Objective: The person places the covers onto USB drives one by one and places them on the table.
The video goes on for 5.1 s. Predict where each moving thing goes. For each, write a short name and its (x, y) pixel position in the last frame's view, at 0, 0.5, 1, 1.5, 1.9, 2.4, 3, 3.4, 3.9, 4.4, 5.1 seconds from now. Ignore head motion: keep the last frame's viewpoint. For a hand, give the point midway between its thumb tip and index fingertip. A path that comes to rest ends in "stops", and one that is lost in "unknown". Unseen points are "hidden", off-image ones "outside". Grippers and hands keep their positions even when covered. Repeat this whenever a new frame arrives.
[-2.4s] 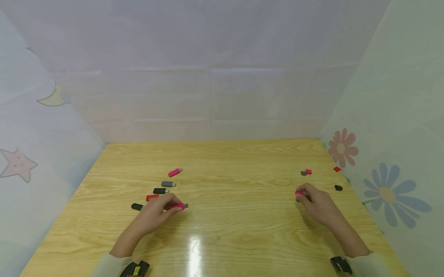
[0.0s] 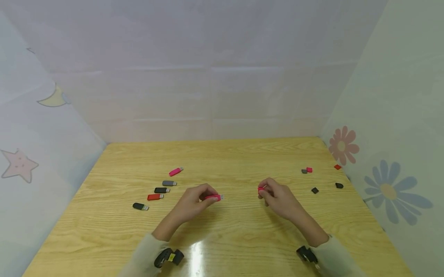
pink USB drive: (214, 198) (220, 197) (222, 197) (225, 196) (227, 197) (228, 197) (229, 197) (231, 197) (232, 197) stops
pink USB cap: (261, 189) (255, 192) (250, 191) (247, 193) (245, 195) (243, 195) stops
left hand: (222, 200) (227, 200) (230, 199) (233, 199) (236, 199) (237, 199) (238, 198) (239, 199) (241, 199) (241, 198) (243, 196)
right hand: (264, 191) (258, 193) (253, 194) (251, 194) (248, 196) (246, 197) stops

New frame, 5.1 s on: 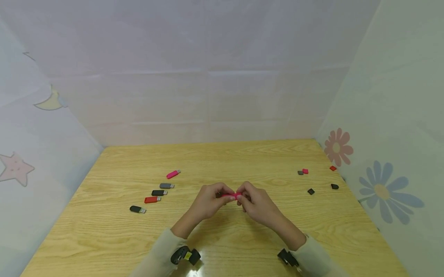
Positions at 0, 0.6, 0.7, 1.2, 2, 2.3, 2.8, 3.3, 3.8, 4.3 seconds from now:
pink USB drive: (230, 196) (231, 197) (232, 198) (235, 198) (236, 205) (236, 207) (237, 211) stops
pink USB cap: (238, 196) (240, 197) (240, 198) (244, 197) (245, 204) (245, 207) (245, 211) stops
left hand: (239, 198) (240, 199) (241, 199) (239, 201) (237, 207) (237, 210) (238, 214) stops
right hand: (241, 198) (241, 202) (241, 202) (246, 202) (248, 208) (248, 211) (249, 214) stops

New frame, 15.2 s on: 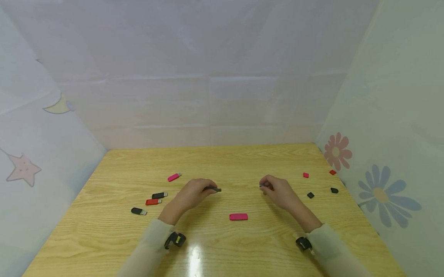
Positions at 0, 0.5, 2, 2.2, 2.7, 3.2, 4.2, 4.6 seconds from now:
gray USB drive: (214, 189) (219, 190) (230, 192) stops
gray USB cap: (262, 185) (258, 186) (245, 191) (245, 192) (243, 192) stops
left hand: (220, 192) (225, 193) (237, 194) (238, 194) stops
right hand: (265, 188) (261, 189) (248, 194) (248, 194) (245, 194) stops

